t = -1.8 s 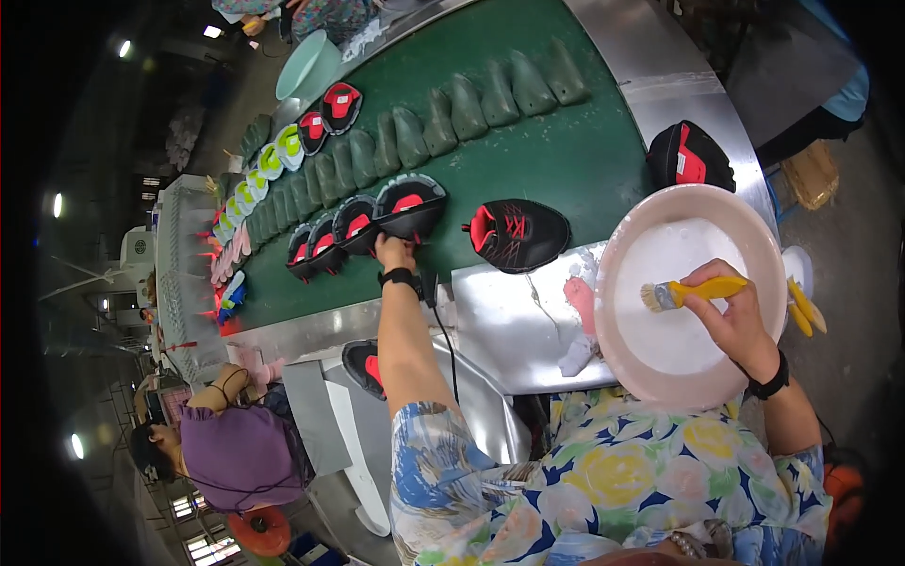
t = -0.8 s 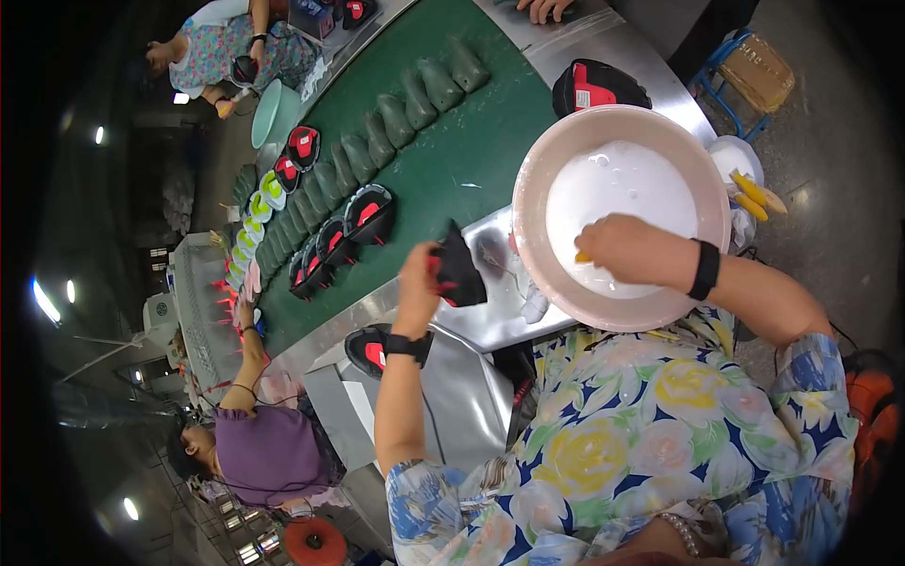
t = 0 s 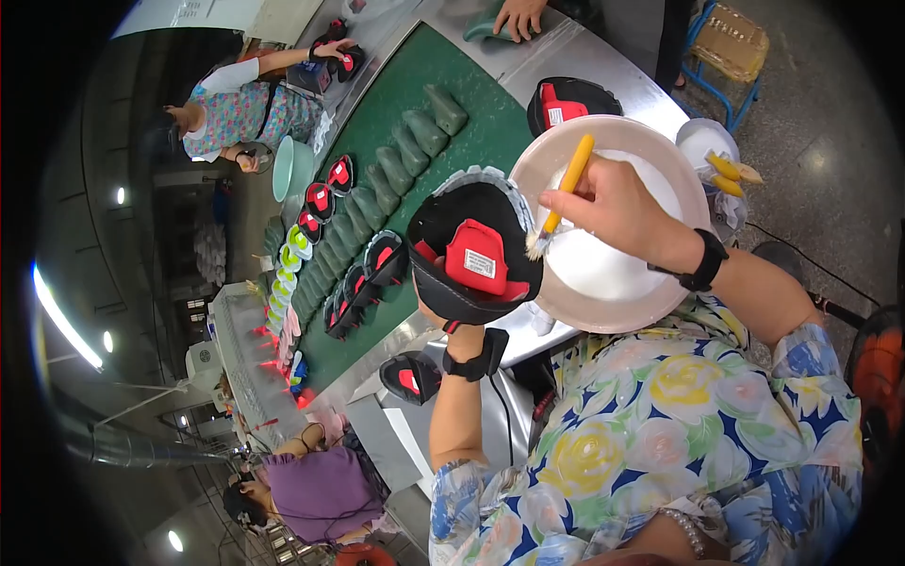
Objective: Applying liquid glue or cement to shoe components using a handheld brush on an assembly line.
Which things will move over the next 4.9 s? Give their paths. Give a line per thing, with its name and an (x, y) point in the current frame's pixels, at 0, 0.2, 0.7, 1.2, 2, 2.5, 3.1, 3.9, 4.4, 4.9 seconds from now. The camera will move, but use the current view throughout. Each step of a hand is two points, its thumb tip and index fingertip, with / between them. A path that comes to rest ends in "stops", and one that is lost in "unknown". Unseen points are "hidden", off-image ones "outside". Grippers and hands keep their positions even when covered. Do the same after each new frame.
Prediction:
yellow-handled glue brush: (561, 195) (565, 214) (547, 255) (579, 224) (573, 235) (605, 212) (578, 244) (606, 161) (600, 203) (571, 274)
black and red shoe upper: (474, 248) (472, 239) (532, 302) (531, 290) (481, 256) (413, 240) (394, 239) stops
black and red shoe upper: hidden hidden hidden hidden hidden (477, 204) (491, 219) (505, 243) (485, 227) (565, 303)
left hand: (455, 274)/(430, 255) (453, 259)/(423, 246) (517, 266)/(542, 251) (485, 270)/(508, 248) (486, 280)/(444, 258) (419, 260)/(407, 250) (485, 234)/(486, 208) (518, 248)/(507, 209) (476, 244)/(445, 219) (565, 264)/(591, 249)
right hand: (547, 202)/(564, 198) (550, 219)/(556, 216) (551, 272)/(547, 251) (574, 243)/(577, 220) (574, 253)/(573, 237) (607, 221)/(606, 208) (581, 260)/(578, 248) (593, 180)/(604, 167) (584, 211)/(599, 214) (572, 283)/(564, 274)

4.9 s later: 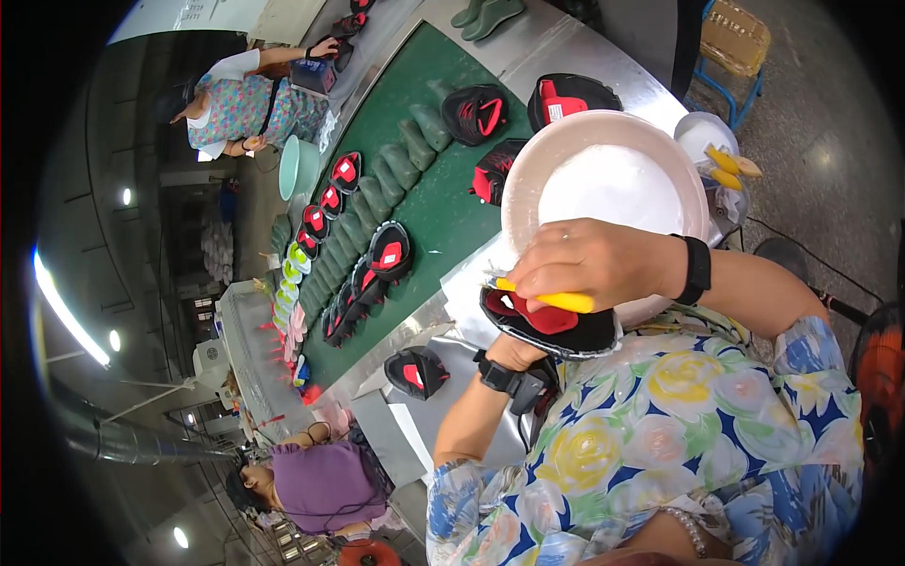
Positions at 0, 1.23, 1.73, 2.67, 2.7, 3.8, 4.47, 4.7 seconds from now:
yellow-handled glue brush: (540, 293) (558, 219) (573, 286) (623, 185) (625, 186) (625, 181) (598, 218) (596, 245)
black and red shoe upper: (549, 314) (534, 288) (482, 253) (408, 209) (409, 221) stops
black and red shoe upper: (475, 113) (475, 113) (475, 113) (475, 113) (475, 113) (475, 113) (510, 242) (510, 253)
left hand: (546, 277)/(573, 261) (480, 252)/(510, 236) (450, 263)/(475, 234) (439, 214)/(416, 192) (460, 195)/(439, 164) (468, 349)/(468, 338) (519, 295)/(513, 277) (519, 289)/(527, 268)
right hand: (542, 301)/(532, 294) (562, 241)/(562, 220) (575, 301)/(571, 280) (622, 196)/(621, 182) (625, 195)/(624, 181) (627, 190)/(624, 178) (597, 226)/(601, 215) (604, 252)/(600, 242)

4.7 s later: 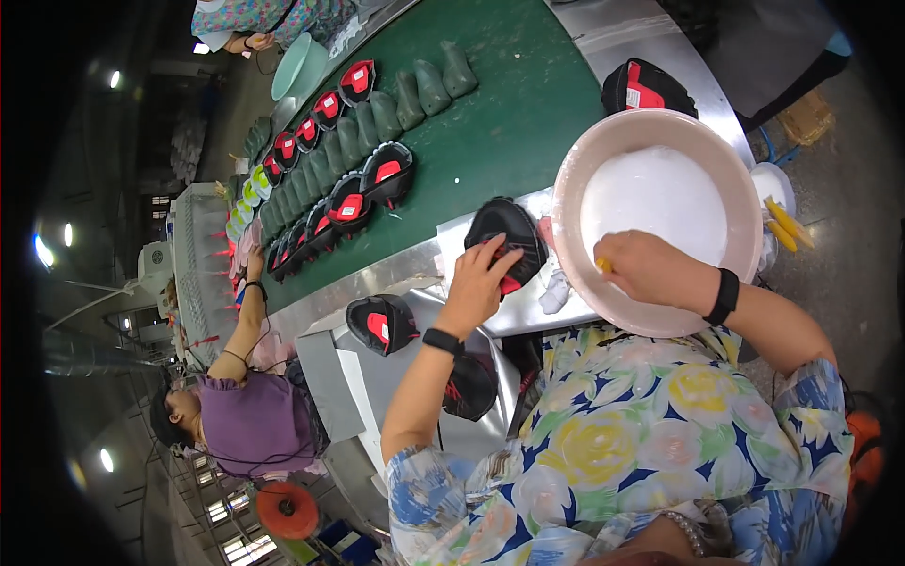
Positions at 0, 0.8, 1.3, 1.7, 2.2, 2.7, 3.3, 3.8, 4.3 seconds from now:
yellow-handled glue brush: (604, 263) (650, 165) (653, 186) (658, 208) (627, 270) (659, 217) (654, 213) (666, 226) (686, 215)
black and red shoe upper: (505, 243) (549, 240) (530, 198) (515, 199) (598, 290) (602, 280) (585, 269) (535, 220) (437, 190)
left hand: (497, 278)/(512, 258) (517, 232)/(511, 180) (523, 237)/(503, 193) (501, 230)/(480, 190) (587, 264)/(607, 245) (543, 273)/(563, 237) (526, 236)/(518, 195) (519, 240)/(470, 200) (438, 208)/(431, 195)
right hand: (610, 274)/(609, 262) (645, 183)/(662, 169) (645, 186)/(653, 191) (652, 219)/(657, 207) (629, 277)/(627, 270) (653, 242)/(658, 222) (655, 234)/(662, 220) (655, 257)/(661, 238) (686, 221)/(690, 211)

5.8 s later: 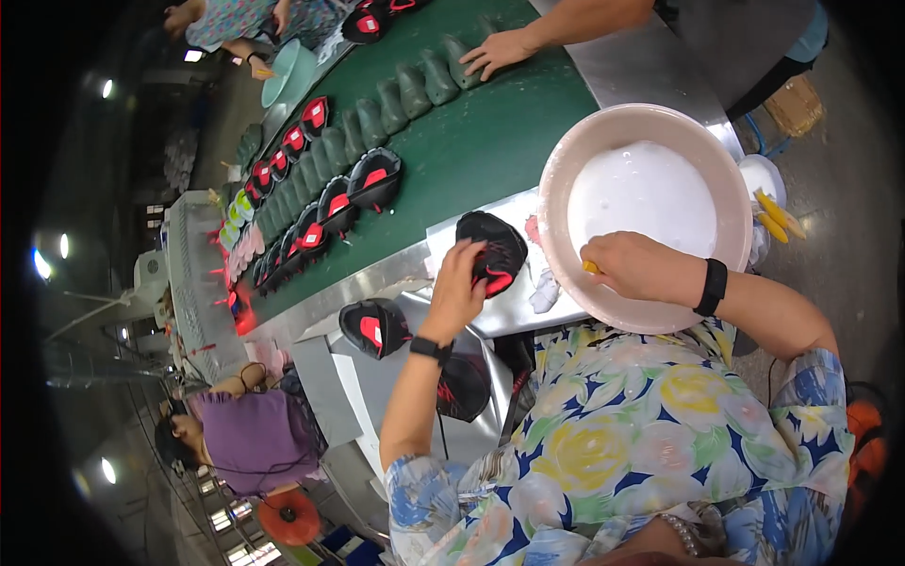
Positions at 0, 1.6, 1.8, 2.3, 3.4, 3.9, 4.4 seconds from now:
yellow-handled glue brush: (591, 266) (639, 162) (634, 195) (632, 291) (636, 223) (621, 241) (650, 217)
black and red shoe upper: (491, 250) (607, 216) (591, 196) (580, 308) (574, 283) (570, 277) (547, 257)
left hand: (477, 280)/(479, 254) (504, 243)/(466, 189) (495, 221)/(444, 180) (568, 258)/(593, 255) (501, 238)/(544, 228) (552, 256)/(574, 236) (507, 241)/(472, 207)
right hand: (599, 278)/(598, 267) (631, 174)/(643, 170) (621, 203)/(622, 199) (626, 299)/(626, 290) (636, 244)/(643, 224) (619, 258)/(625, 243) (649, 244)/(654, 223)

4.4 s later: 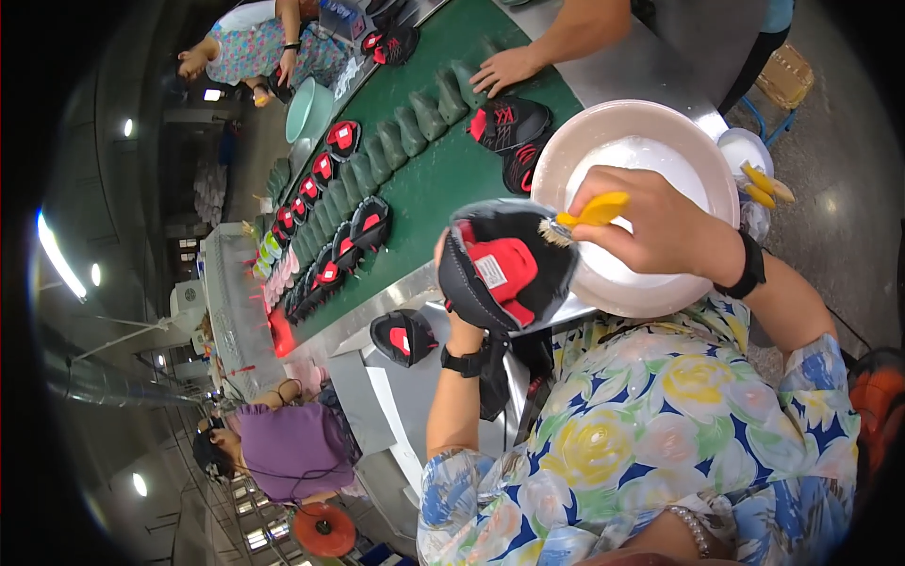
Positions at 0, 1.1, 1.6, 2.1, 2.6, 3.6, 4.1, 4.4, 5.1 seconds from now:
yellow-handled glue brush: (583, 216) (634, 191) (631, 181) (656, 181) (647, 122) (657, 198) (648, 201) (640, 168) (648, 211)
black and red shoe upper: (506, 266) (399, 180) (392, 196) stops
black and red shoe upper: (509, 123) (509, 123) (480, 177) (451, 197) (554, 186) (577, 234) (598, 227) (598, 240) (518, 189)
left hand: (485, 254)/(451, 226) (404, 180)/(400, 165) (470, 173)/(475, 159) (432, 197)/(433, 177) (554, 226)/(546, 160) (579, 223)/(586, 198) (609, 240)/(616, 212) (554, 224)/(546, 192) (503, 220)/(473, 191)
right hand: (584, 244)/(587, 223) (630, 203)/(634, 193) (619, 197)/(631, 197) (651, 201)/(655, 187) (640, 142)/(655, 130) (659, 213)/(661, 194) (654, 212)/(647, 201) (647, 196)/(644, 175) (643, 221)/(644, 195)

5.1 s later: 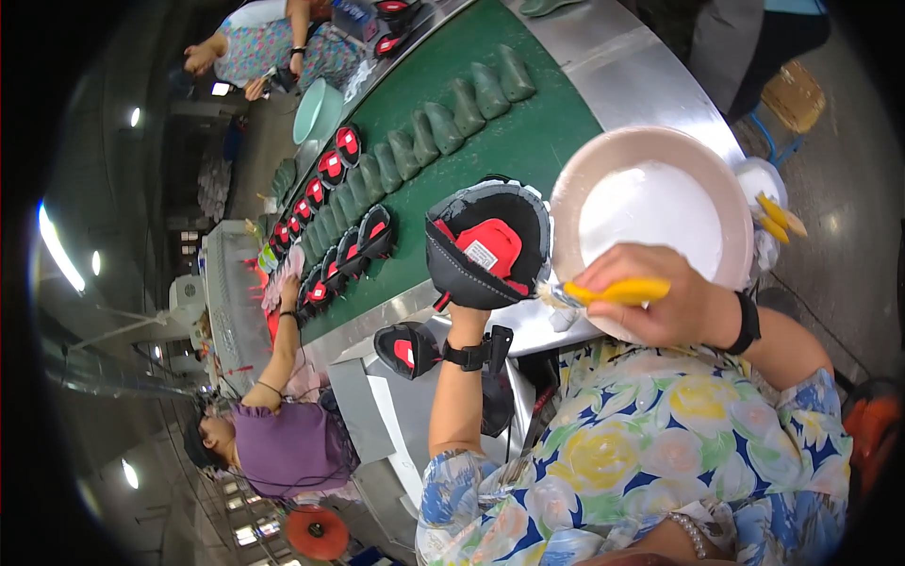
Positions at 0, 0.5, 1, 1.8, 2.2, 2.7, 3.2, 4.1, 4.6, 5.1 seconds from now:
yellow-handled glue brush: (602, 293) (647, 240) (611, 284) (677, 172) (664, 211) (648, 290) (648, 233) (667, 238) (714, 205) (715, 195)
black and red shoe upper: (488, 245) (412, 215) (397, 215) stops
black and red shoe upper: (498, 180) (498, 180) (488, 214) (547, 227) (547, 203) (601, 312) (623, 292) (545, 241) (421, 207) (429, 196)
left hand: (477, 269)/(448, 240) (408, 241)/(392, 232) (495, 228)/(502, 204) (508, 211)/(500, 178) (499, 208)/(462, 177) (594, 281)/(611, 263) (570, 239)/(612, 235) (517, 254)/(504, 227) (443, 236)/(442, 231) (433, 214)/(424, 209)
right hand: (597, 301)/(599, 277) (646, 250)/(644, 238) (617, 293)/(617, 281) (661, 188)/(672, 173) (650, 215)/(654, 216) (638, 305)/(640, 284) (650, 259)/(656, 238) (666, 264)/(669, 245) (716, 211)/(715, 201) (716, 198)/(713, 186)

